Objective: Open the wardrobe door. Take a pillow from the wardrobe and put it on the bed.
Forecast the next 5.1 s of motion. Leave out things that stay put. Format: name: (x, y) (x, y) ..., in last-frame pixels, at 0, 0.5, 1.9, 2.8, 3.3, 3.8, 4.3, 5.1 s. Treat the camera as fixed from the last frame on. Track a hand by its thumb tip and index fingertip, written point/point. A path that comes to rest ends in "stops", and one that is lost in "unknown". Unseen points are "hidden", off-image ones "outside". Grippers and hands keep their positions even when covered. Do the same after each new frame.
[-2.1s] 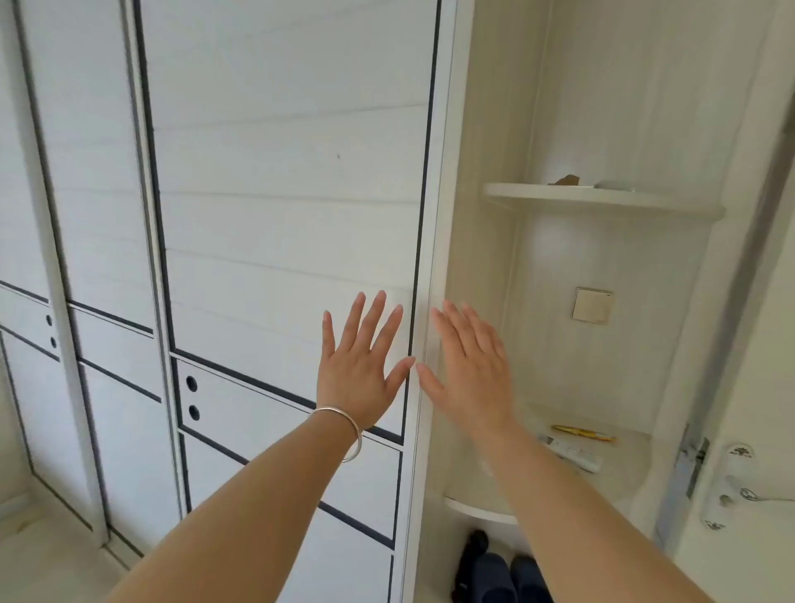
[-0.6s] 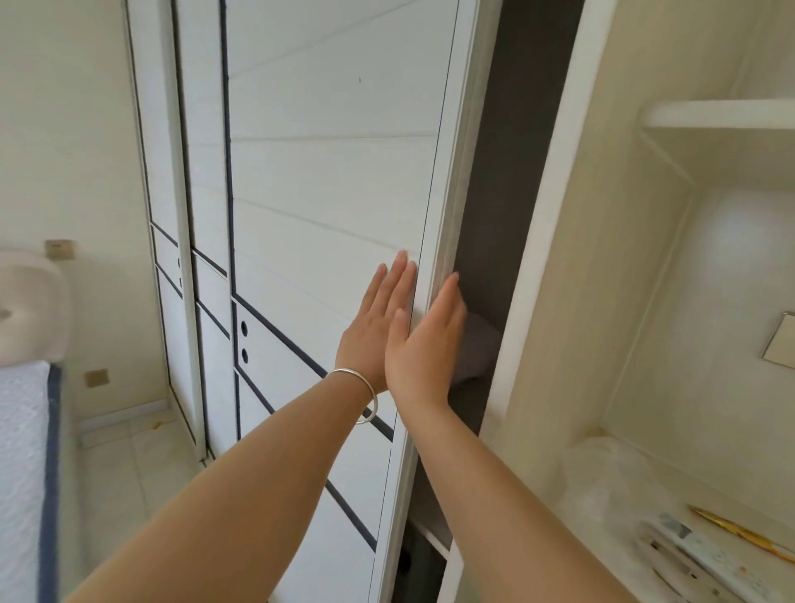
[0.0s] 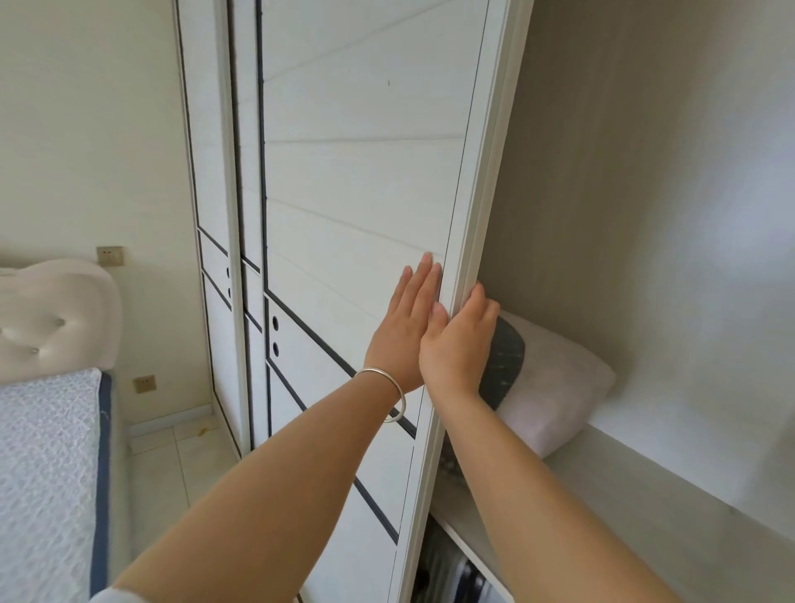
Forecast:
white sliding wardrobe door with black trim: (348, 236) (311, 223) (284, 213) (311, 266) stops
pale pink pillow with blue quilted panel: (522, 373) (522, 373) (522, 373) (522, 373) (467, 398) (451, 392) (459, 360) (422, 261)
left hand: (451, 320)/(441, 261) (387, 286)/(372, 236) (327, 269)/(308, 234) (419, 318)/(413, 297) (417, 316)/(386, 319) (387, 315)/(381, 344) (401, 271)/(375, 292) (263, 253)/(243, 239)
right hand: (443, 298)/(479, 277) (376, 267)/(405, 253) (325, 257)/(342, 237) (422, 303)/(425, 298) (469, 308)/(483, 309) (486, 299)/(497, 318) (519, 286)/(526, 317) (528, 311)/(511, 333)

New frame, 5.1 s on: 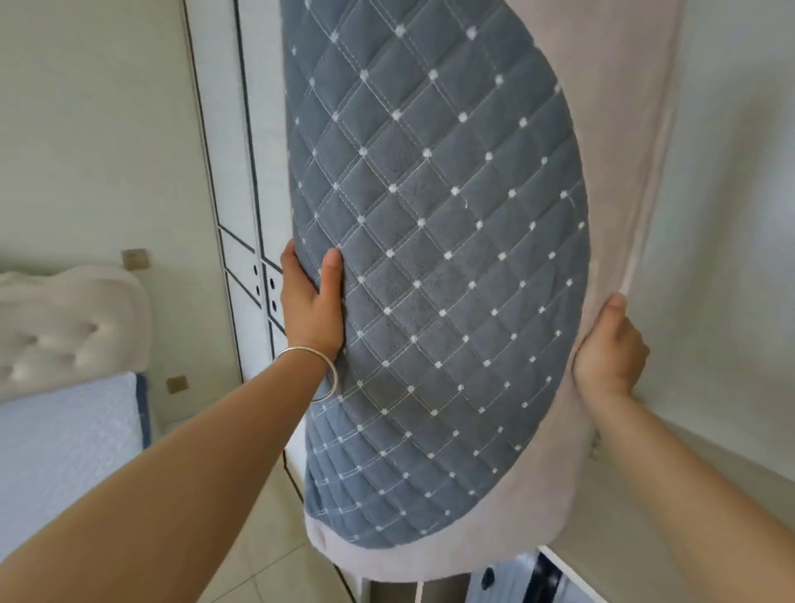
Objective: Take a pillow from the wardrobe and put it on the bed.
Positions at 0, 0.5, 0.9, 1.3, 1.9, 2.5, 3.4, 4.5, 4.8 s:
pale pink pillow with blue quilted panel: (460, 249) (146, 382) (118, 401) (109, 356) (25, 311) outside outside outside outside
left hand: (331, 248)/(303, 234) outside outside outside outside outside outside outside outside
right hand: (625, 298)/(595, 322) (301, 253)/(327, 277) (167, 295)/(201, 301) (136, 292)/(161, 301) (38, 253)/(59, 263) outside outside outside outside

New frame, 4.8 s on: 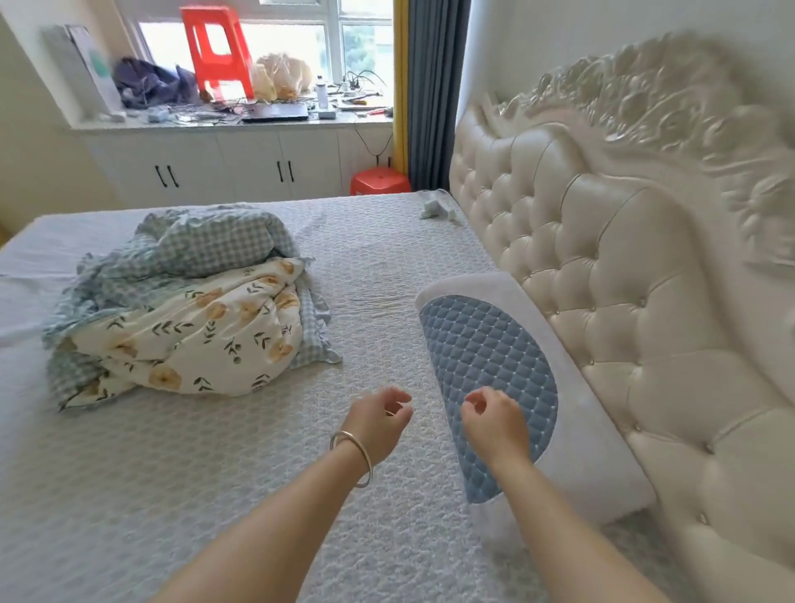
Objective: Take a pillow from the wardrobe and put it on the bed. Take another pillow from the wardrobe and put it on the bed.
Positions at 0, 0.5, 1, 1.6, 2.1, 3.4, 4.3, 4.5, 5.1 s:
left hand: (411, 403)/(410, 394) (564, 469)/(559, 421) outside unknown
right hand: (468, 398)/(466, 401) (609, 475)/(640, 451) outside unknown

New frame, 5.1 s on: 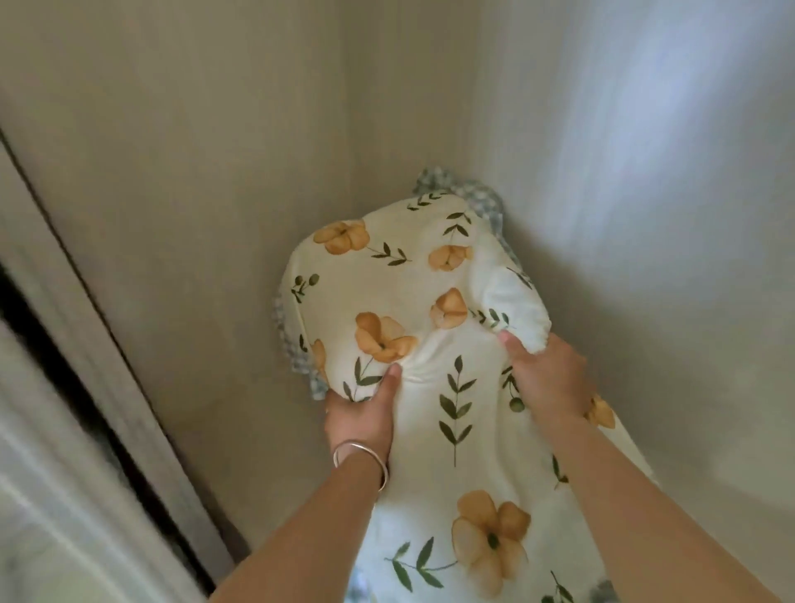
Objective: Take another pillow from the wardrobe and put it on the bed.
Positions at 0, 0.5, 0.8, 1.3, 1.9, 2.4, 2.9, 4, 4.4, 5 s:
floral pillow with checked ruffle: (453, 416) outside outside hidden outside outside outside outside outside outside
left hand: (391, 362)/(348, 377) outside/(296, 573) unknown
right hand: (505, 324)/(524, 345) (770, 602)/(740, 585) outside unknown

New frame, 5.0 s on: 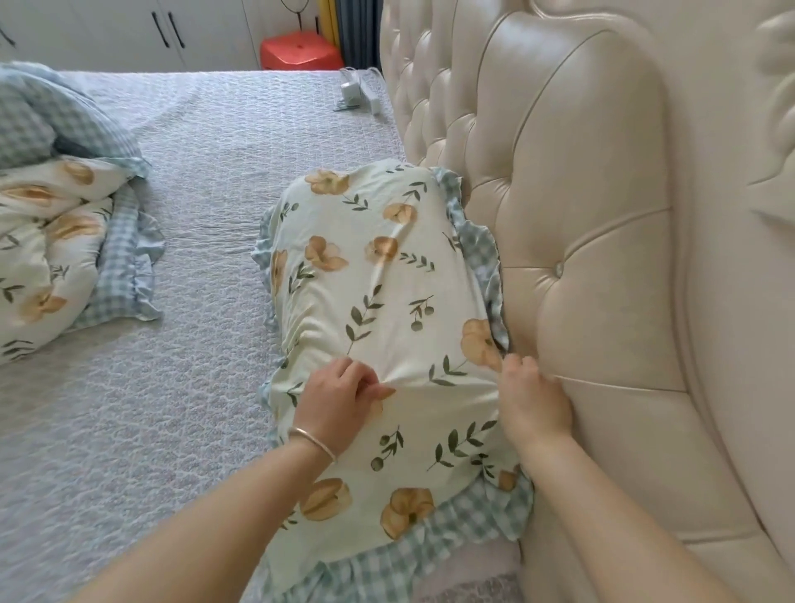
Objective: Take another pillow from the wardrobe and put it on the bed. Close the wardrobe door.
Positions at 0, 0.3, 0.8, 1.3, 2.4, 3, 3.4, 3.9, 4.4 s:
floral pillow with checked ruffle: (388, 348) (384, 358) (366, 344) (366, 344) (366, 344) (366, 344) (366, 344) hidden hidden
left hand: (393, 376)/(372, 386) (402, 446)/(403, 428) (262, 499)/(278, 493) outside unknown
right hand: (523, 371)/(512, 367) (515, 409)/(506, 405) (382, 469)/(391, 473) unknown

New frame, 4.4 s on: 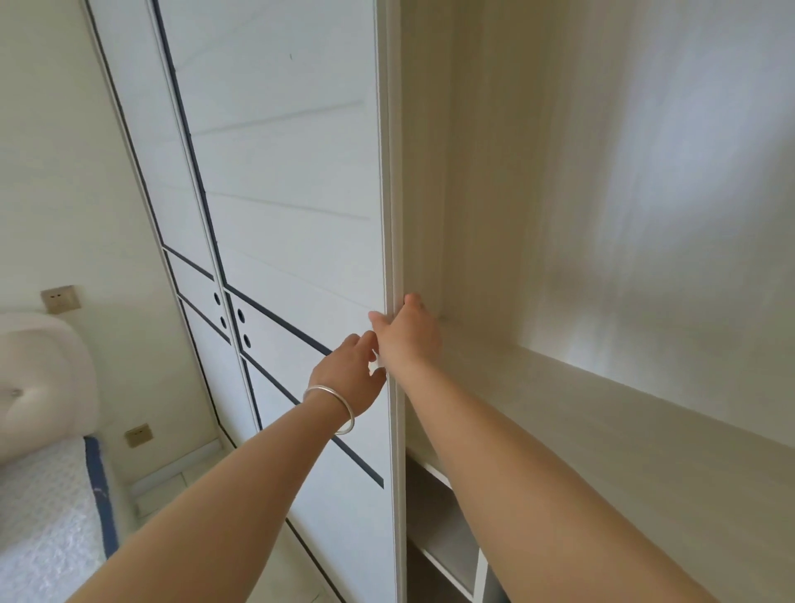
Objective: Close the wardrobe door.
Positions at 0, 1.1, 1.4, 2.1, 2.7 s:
white sliding wardrobe door with black trim: (296, 242) (492, 313) (617, 359) outside outside
left hand: (383, 365)/(380, 350) (683, 508)/(661, 408) outside outside outside
right hand: (375, 309)/(403, 303) (703, 453)/(744, 400) outside outside unknown

